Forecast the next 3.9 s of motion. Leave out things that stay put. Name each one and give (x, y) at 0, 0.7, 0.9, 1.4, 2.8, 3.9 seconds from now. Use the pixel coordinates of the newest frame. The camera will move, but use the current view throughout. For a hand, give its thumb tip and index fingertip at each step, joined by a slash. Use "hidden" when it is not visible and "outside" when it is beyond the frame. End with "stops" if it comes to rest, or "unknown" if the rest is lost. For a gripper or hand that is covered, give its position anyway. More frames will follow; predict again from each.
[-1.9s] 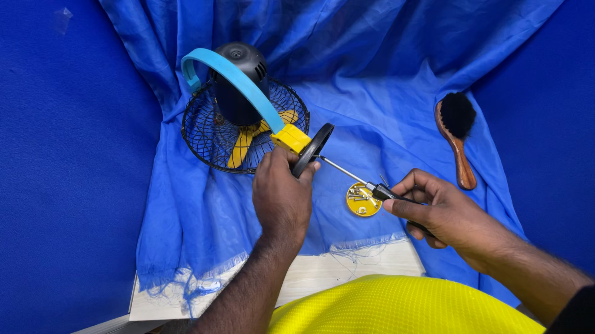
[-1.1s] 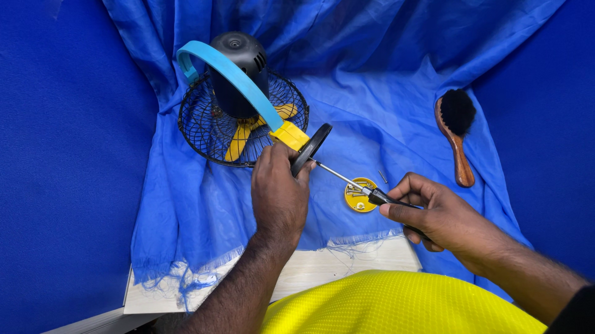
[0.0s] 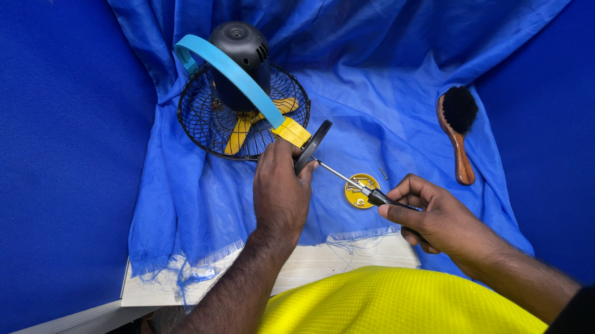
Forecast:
black-handled screwdriver: (376, 197) (375, 196) (374, 196) (374, 195) (379, 186) (379, 181)
left hand: (315, 164)/(298, 155) (307, 148)/(290, 151) (284, 131)/(264, 140) (298, 127)/(291, 150) (299, 114)/(295, 132) (294, 104)/(296, 115)
right hand: (378, 208)/(388, 211) (378, 208)/(388, 209) (377, 208)/(387, 209) (376, 208)/(386, 209) (384, 196)/(387, 199) (388, 185)/(389, 201)

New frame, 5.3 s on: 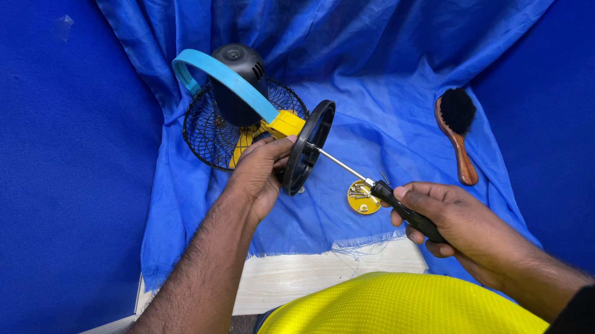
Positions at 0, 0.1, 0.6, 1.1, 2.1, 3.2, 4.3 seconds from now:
left hand: (292, 137)/(295, 139) (291, 139)/(296, 141) (295, 139)/(297, 136) (299, 142)/(298, 137) (297, 147)/(286, 132) (321, 155)/(282, 130) (296, 140)/(275, 127)
right hand: (398, 190)/(390, 214) (402, 190)/(398, 216) (392, 192)/(389, 212) (388, 190)/(391, 212) (390, 194)/(391, 214) (388, 195)/(387, 214) (377, 204)/(377, 190)

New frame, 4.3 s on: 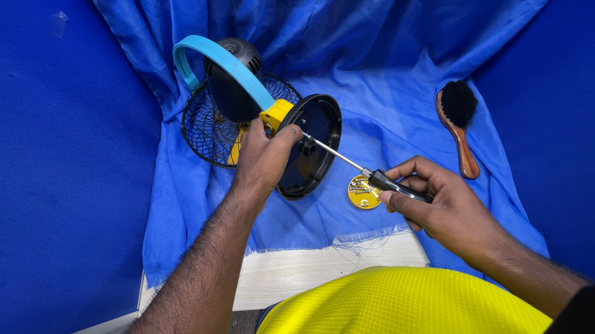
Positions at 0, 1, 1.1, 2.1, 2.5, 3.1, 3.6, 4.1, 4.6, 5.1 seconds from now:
round black fan base: (309, 147) (297, 135) (296, 135) (296, 139) (296, 139) (297, 137) (297, 137) (297, 136) (296, 137) (297, 141)
black-handled screwdriver: (377, 179) (371, 165) (371, 164) (371, 167) (369, 169) (371, 170) (370, 167) (365, 169) (362, 170) (359, 162)
small silver screw: (306, 135) (291, 121) (290, 120) (289, 127) (290, 127) (290, 128) (289, 124) (292, 130) (291, 129) (288, 124)
left hand: (297, 134)/(277, 121) (284, 126)/(263, 113) (284, 126)/(261, 113) (284, 131)/(262, 116) (284, 131)/(263, 117) (283, 131)/(261, 114) (282, 128)/(259, 112) (288, 121)/(257, 109) (284, 121)/(254, 111) (280, 118)/(257, 112)
right hand: (379, 198)/(379, 184) (379, 172)/(378, 179) (380, 171)/(378, 182) (381, 183)/(384, 180) (388, 172)/(390, 194) (391, 176)/(389, 195) (392, 171)/(388, 198) (383, 169)/(384, 201) (374, 183)/(375, 186) (368, 161)/(376, 181)

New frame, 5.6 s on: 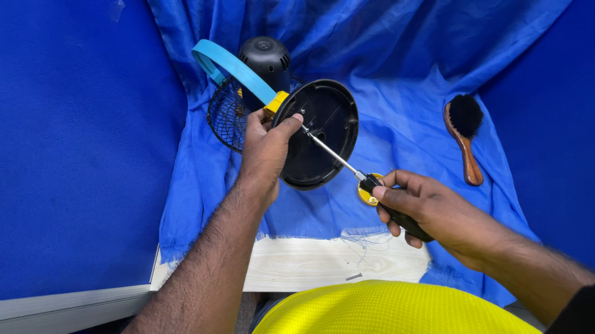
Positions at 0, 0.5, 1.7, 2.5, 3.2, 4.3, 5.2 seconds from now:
round black fan base: (316, 135) (320, 122) (324, 138) (338, 122) (339, 117) (342, 128) (340, 130)
black-handled screwdriver: (370, 184) (361, 108) (353, 89) (373, 88) (365, 77) (369, 98) (367, 100)
small silver screw: (305, 128) (314, 118) hidden hidden hidden hidden hidden
left hand: (299, 117)/(274, 110) (304, 104)/(282, 99) (315, 106)/(307, 90) (330, 105)/(287, 88) (331, 104)/(285, 80) (326, 115)/(297, 101) (317, 109)/(302, 99)
right hand: (376, 190)/(379, 208) (333, 122)/(330, 115) (329, 114)/(332, 113) (342, 104)/(338, 104) (343, 101)/(348, 98) (344, 113)/(334, 120) (345, 115)/(340, 121)

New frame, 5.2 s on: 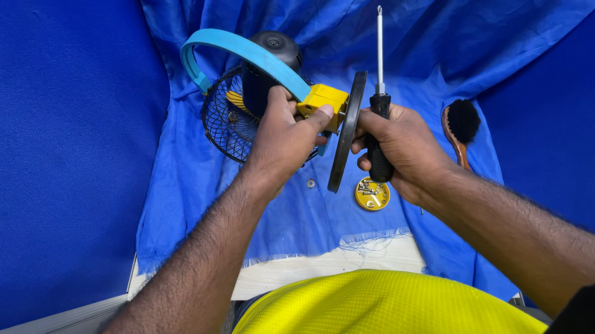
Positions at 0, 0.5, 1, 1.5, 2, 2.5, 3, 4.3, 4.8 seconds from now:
small black desk fan with yellow blades and blue arm: (264, 93) (262, 89) (274, 87) (273, 85) (273, 86) (273, 87) (273, 86) (278, 89) (274, 86)
black-handled screwdriver: (380, 102) (386, 115) (442, 159) (434, 162) (433, 163) (433, 163) (431, 162) (433, 160) (428, 154)
left hand: (326, 108)/(308, 96) (314, 101)/(298, 89) (324, 107)/(298, 87) (323, 110)/(299, 87) (324, 110)/(299, 87) (323, 110)/(300, 88) (325, 112)/(301, 88) (329, 117)/(310, 90) (321, 106)/(301, 86)
right hand: (356, 116)/(350, 123) (376, 131)/(364, 122) (460, 182)/(457, 159) (449, 184)/(442, 161) (443, 183)/(442, 161) (449, 185)/(443, 161) (443, 186)/(447, 161) (444, 155)/(452, 181) (428, 158)/(417, 167)

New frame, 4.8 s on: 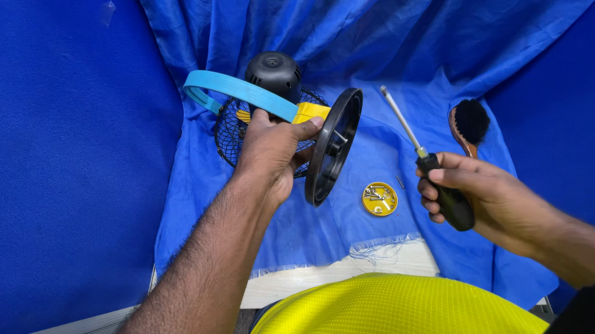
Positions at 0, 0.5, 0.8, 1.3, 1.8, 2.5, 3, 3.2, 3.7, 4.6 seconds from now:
small black desk fan with yellow blades and blue arm: (271, 106) (268, 109) (268, 110) (263, 112) (268, 111) (267, 111) (262, 110) (264, 110) (267, 111) (263, 117)
round black fan base: (335, 147) (338, 139) (338, 146) (344, 148) (347, 153) (345, 154) (341, 148) (342, 147) (340, 140) (335, 139)
black-handled screwdriver: (428, 164) (374, 126) (370, 121) (369, 123) (370, 118) (371, 129) (369, 129) (370, 127) (366, 129) (365, 121)
left hand: (317, 123)/(298, 103) (320, 129)/(292, 103) (326, 136)/(296, 109) (334, 143)/(290, 108) (333, 142)/(302, 122) (330, 149)/(301, 124) (330, 142)/(301, 116) (327, 141)/(301, 118) (347, 160)/(270, 118) (328, 150)/(317, 136)
right hand: (427, 168)/(417, 177) (348, 144)/(346, 144) (347, 141)/(346, 144) (347, 144)/(352, 151) (350, 146)/(354, 153) (351, 151)/(352, 151) (352, 141)/(352, 149) (352, 136)/(351, 145) (343, 143)/(346, 146) (336, 140)/(341, 140)

